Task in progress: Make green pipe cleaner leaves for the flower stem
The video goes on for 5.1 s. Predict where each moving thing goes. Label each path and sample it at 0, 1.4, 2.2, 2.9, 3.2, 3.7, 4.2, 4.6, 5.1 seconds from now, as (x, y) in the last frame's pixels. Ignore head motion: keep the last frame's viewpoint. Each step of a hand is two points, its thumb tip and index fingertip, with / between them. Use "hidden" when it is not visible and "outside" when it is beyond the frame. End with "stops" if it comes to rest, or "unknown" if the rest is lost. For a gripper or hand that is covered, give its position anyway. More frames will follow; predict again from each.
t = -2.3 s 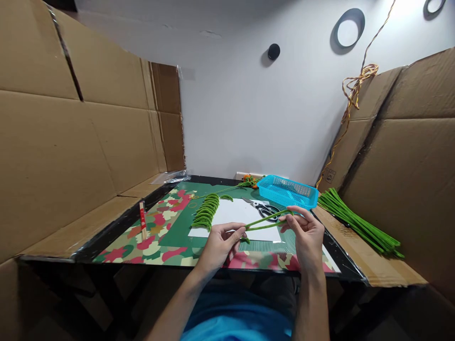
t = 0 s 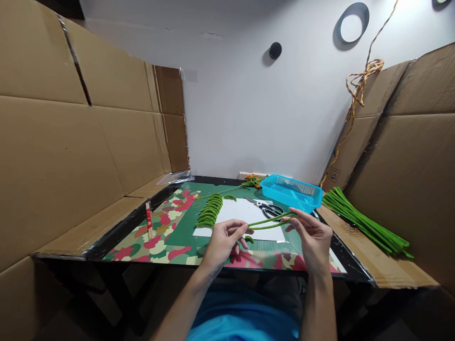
left hand: (251, 224)/(249, 228) (254, 230)/(252, 237) (252, 228)/(252, 233) (249, 228)/(251, 232) (250, 226)/(252, 233) (252, 228)/(252, 237) (253, 229)/(251, 237) (250, 226)/(247, 236) (248, 225)/(246, 236)

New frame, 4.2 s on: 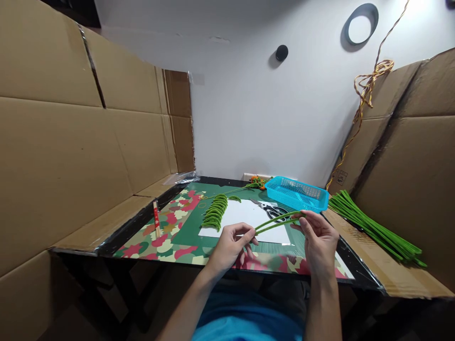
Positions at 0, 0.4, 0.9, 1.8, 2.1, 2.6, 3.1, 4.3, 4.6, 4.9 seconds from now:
green pipe cleaner: (277, 223) (276, 224) (276, 225) (278, 227) (278, 227) (277, 224) (276, 225) (285, 230) (278, 228) (277, 227)
left hand: (258, 230)/(256, 238) (255, 227)/(252, 237) (254, 225)/(251, 236) (259, 232)/(255, 245) (261, 235)/(255, 243) (257, 233)/(254, 242) (257, 229)/(253, 241) (261, 232)/(260, 243) (260, 230)/(261, 240) (263, 241)/(256, 250)
right hand: (300, 218)/(302, 212) (299, 220)/(302, 215) (300, 220)/(302, 216) (301, 220)/(304, 216) (300, 221)/(304, 216) (304, 220)/(308, 216) (299, 218)/(301, 212) (303, 211)/(301, 213) (298, 210)/(296, 213) (292, 208)/(290, 211)

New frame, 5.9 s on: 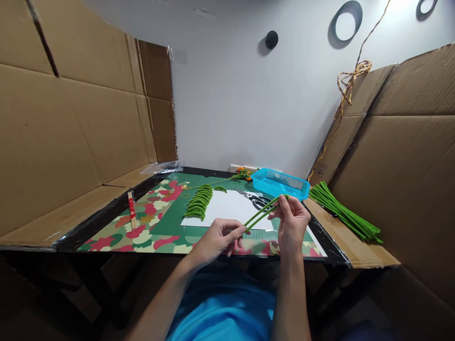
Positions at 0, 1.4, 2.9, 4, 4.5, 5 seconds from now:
green pipe cleaner: (262, 212) (258, 209) (259, 211) (258, 215) (257, 214) (251, 225)
left hand: (248, 227)/(244, 239) (242, 222)/(239, 235) (244, 222)/(238, 236) (243, 223)/(237, 236) (239, 219)/(234, 231) (246, 214)/(240, 229)
right hand: (281, 196)/(280, 199) (300, 199)/(282, 193) (291, 194)/(276, 193) (282, 199)/(280, 197) (278, 200)/(270, 201) (260, 227)/(255, 231)

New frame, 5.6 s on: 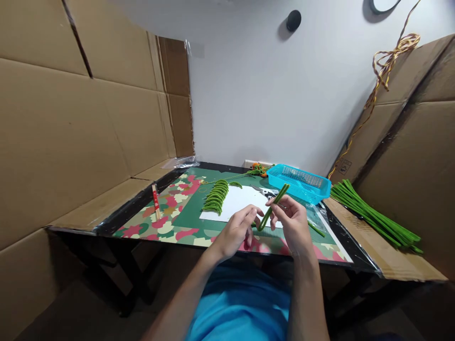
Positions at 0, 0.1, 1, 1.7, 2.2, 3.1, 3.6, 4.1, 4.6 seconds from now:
green pipe cleaner: (272, 207) (274, 203) (255, 211) (256, 214) (257, 216) (255, 211) (257, 217) (256, 213) (256, 211)
left hand: (258, 210)/(263, 219) (262, 213)/(263, 222) (251, 206)/(251, 209) (259, 212)/(254, 215) (260, 214)/(255, 216) (256, 210)/(252, 215) (261, 213)/(255, 221) (261, 214)/(255, 218) (260, 208)/(255, 214)
right hand: (272, 203)/(270, 204) (272, 202)/(271, 202) (260, 215)/(262, 215) (263, 217)/(262, 218) (263, 220)/(260, 214) (262, 210)/(260, 216) (261, 221)/(258, 232) (259, 219)/(255, 236) (264, 212)/(259, 210)

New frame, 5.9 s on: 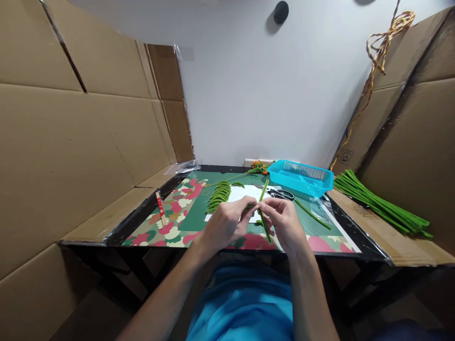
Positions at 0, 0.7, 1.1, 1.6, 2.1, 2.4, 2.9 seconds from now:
green pipe cleaner: (259, 206) (255, 201) (247, 207) (251, 211) (252, 208) (248, 207) (250, 210)
left hand: (256, 209)/(258, 210) (250, 195)/(252, 215) (245, 205)/(243, 216) (251, 209)/(242, 214) (254, 206)/(249, 215) (251, 209)/(245, 219) (252, 213)/(243, 219)
right hand: (258, 202)/(258, 211) (259, 202)/(254, 203) (250, 209)/(245, 208) (256, 207)/(247, 209) (258, 205)/(250, 210) (255, 207)/(247, 211) (255, 210)/(249, 214)

